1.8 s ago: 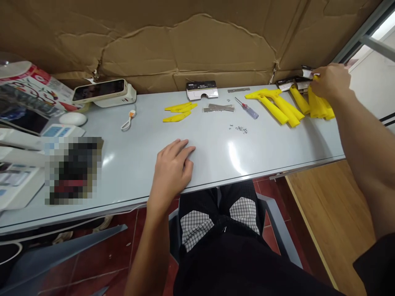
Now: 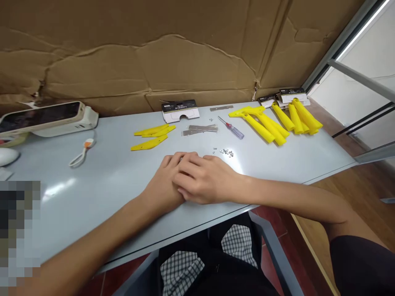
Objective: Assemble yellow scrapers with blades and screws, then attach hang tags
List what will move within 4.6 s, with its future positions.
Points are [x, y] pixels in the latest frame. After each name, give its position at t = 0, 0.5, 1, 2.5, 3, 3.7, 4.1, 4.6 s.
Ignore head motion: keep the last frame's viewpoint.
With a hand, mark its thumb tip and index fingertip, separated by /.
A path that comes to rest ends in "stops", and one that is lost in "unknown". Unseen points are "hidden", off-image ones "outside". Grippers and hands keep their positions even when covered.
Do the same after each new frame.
yellow T-shaped scraper handle: [269, 127] [270, 126] [271, 127] [193, 180] stops
left hand: [194, 177]/[203, 166] [199, 173]/[205, 165] [197, 174]/[203, 166] [149, 121]/[164, 132] [110, 110]/[137, 115] [116, 110]/[148, 123] [141, 125]/[144, 122] [179, 153]/[181, 147]
right hand: [178, 184]/[176, 180] [263, 121]/[266, 119] [258, 119]/[265, 116] [204, 116]/[216, 130] [228, 99]/[223, 112] [214, 108]/[211, 118] [215, 118]/[221, 124] [214, 131]/[214, 128]

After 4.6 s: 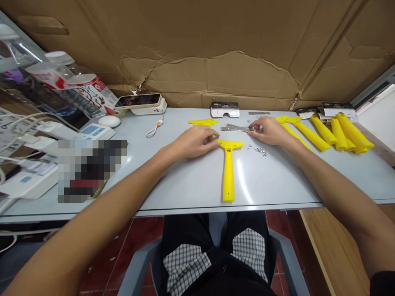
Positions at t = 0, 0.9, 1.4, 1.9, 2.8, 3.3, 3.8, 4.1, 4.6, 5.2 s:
metal scraper blade: [238, 127] [241, 127] [232, 131] [231, 131] [232, 130] [232, 133] [235, 136] [235, 138] [231, 129] [231, 129]
left hand: [219, 143]/[219, 140] [217, 146]/[217, 143] [221, 127]/[218, 131] [223, 128]/[214, 135] [225, 133]/[218, 133] [222, 137]/[219, 131] [227, 151]/[228, 146] [229, 154]/[230, 148] [225, 135]/[219, 130] [223, 130]/[218, 128]
right hand: [249, 132]/[248, 130] [252, 133]/[250, 128] [242, 134]/[245, 135] [242, 134]/[244, 134] [242, 139]/[244, 134] [241, 139]/[244, 132] [243, 129]/[247, 121] stops

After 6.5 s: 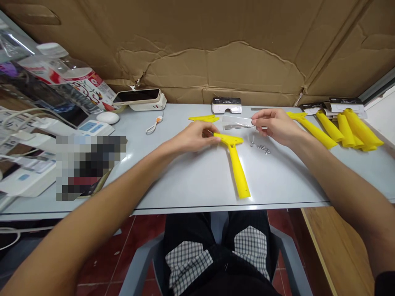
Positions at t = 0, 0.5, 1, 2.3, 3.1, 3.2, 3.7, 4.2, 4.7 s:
metal scraper blade: [237, 121] [232, 121] [230, 125] [228, 130] [230, 130] [230, 130] [229, 132] [229, 130] [233, 132]
left hand: [223, 140]/[221, 137] [226, 126]/[226, 124] [226, 128]/[227, 126] [222, 129]/[221, 130] [220, 130]/[217, 121] [219, 131]/[215, 120] [219, 132]/[209, 121] [222, 132]/[205, 122] [224, 134]/[224, 136]
right hand: [249, 126]/[253, 121] [243, 125]/[250, 122] [240, 131]/[247, 126] [233, 133]/[240, 133] [236, 131]/[240, 128] [235, 131]/[240, 129] [240, 133]/[240, 126] [238, 131]/[240, 127] [238, 131]/[242, 130]

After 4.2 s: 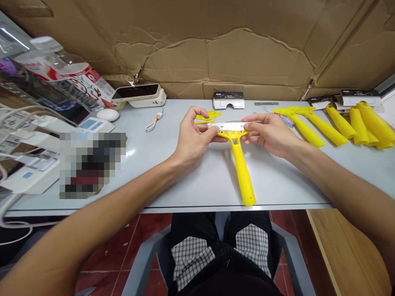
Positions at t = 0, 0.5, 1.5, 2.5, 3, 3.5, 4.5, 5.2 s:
yellow T-shaped scraper handle: [241, 163] [244, 163] [243, 156] [244, 155] [243, 157] [243, 156] [243, 160] [245, 159]
metal scraper blade: [231, 127] [235, 128] [236, 124] [236, 123] [242, 125] [239, 124] [233, 121] [236, 120]
yellow blade clamp plate: hidden [193, 124] [208, 121] [200, 106] [229, 120] [235, 124] stops
left hand: [223, 129]/[205, 118] [225, 131]/[225, 133] [212, 116]/[212, 119] [201, 113]/[202, 99] [219, 113]/[218, 119] [223, 123]/[218, 121] [223, 130]/[209, 120] [225, 123]/[225, 130]
right hand: [241, 127]/[242, 124] [240, 128]/[245, 127] [243, 126]/[249, 119] [244, 125]/[248, 119] [243, 125]/[247, 120] [242, 124]/[248, 120] [241, 122]/[244, 120] [245, 125]/[248, 118]

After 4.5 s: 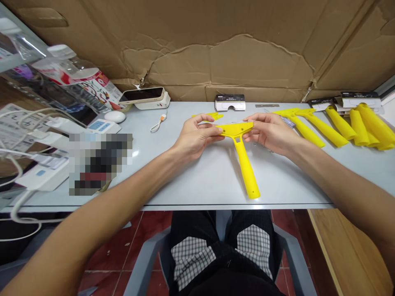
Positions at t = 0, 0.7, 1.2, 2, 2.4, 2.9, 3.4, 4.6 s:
yellow T-shaped scraper handle: [244, 160] [246, 159] [246, 159] [242, 164] [241, 163] [239, 167] [233, 168] [237, 161]
metal scraper blade: [235, 123] [237, 122] [237, 122] [234, 128] [235, 127] [238, 132] [238, 134] [235, 127]
yellow blade clamp plate: [235, 129] [237, 127] [237, 129] [235, 134] [235, 133] [237, 137] [236, 139] [234, 132]
small screwdriver: [286, 121] [286, 121] [286, 121] [286, 121] [286, 121] [281, 120] [278, 120] hidden
left hand: [224, 131]/[211, 121] [226, 124]/[227, 131] [227, 126]/[225, 131] [225, 131]/[226, 136] [225, 130]/[228, 134] [224, 134]/[227, 138] [224, 134]/[226, 138] [221, 129]/[223, 132]
right hand: [242, 123]/[244, 121] [245, 126]/[248, 119] [244, 127]/[248, 121] [240, 131]/[243, 129] [239, 131]/[243, 128] [244, 120]/[252, 124] [272, 129]/[267, 129] [257, 142]/[257, 143]

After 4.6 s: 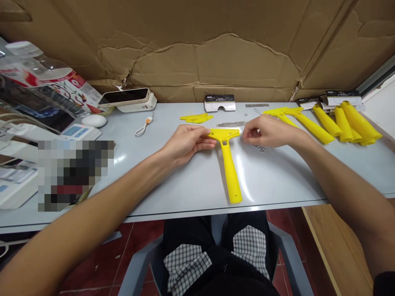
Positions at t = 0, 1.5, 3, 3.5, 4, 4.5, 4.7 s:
yellow T-shaped scraper handle: [229, 163] [233, 183] [233, 186] [229, 178] [226, 172] [212, 153] [214, 151]
metal scraper blade: [225, 128] [219, 139] [220, 140] [223, 136] [224, 133] [228, 123] [228, 124]
yellow blade clamp plate: [224, 133] [229, 148] [231, 150] [228, 145] [228, 141] [227, 133] [227, 134]
small silver screw: [243, 139] [222, 144] [223, 145] [219, 143] [219, 137] hidden hidden
left hand: [211, 131]/[213, 133] [224, 141]/[226, 150] [227, 143]/[225, 152] [224, 137]/[222, 145] [220, 132]/[219, 134] [223, 153]/[224, 129] [220, 152]/[224, 128]
right hand: [248, 142]/[248, 144] [220, 148]/[222, 148] [223, 147]/[228, 141] [226, 147]/[229, 149] [224, 142]/[230, 143] [224, 137]/[233, 139] [223, 138]/[233, 140]

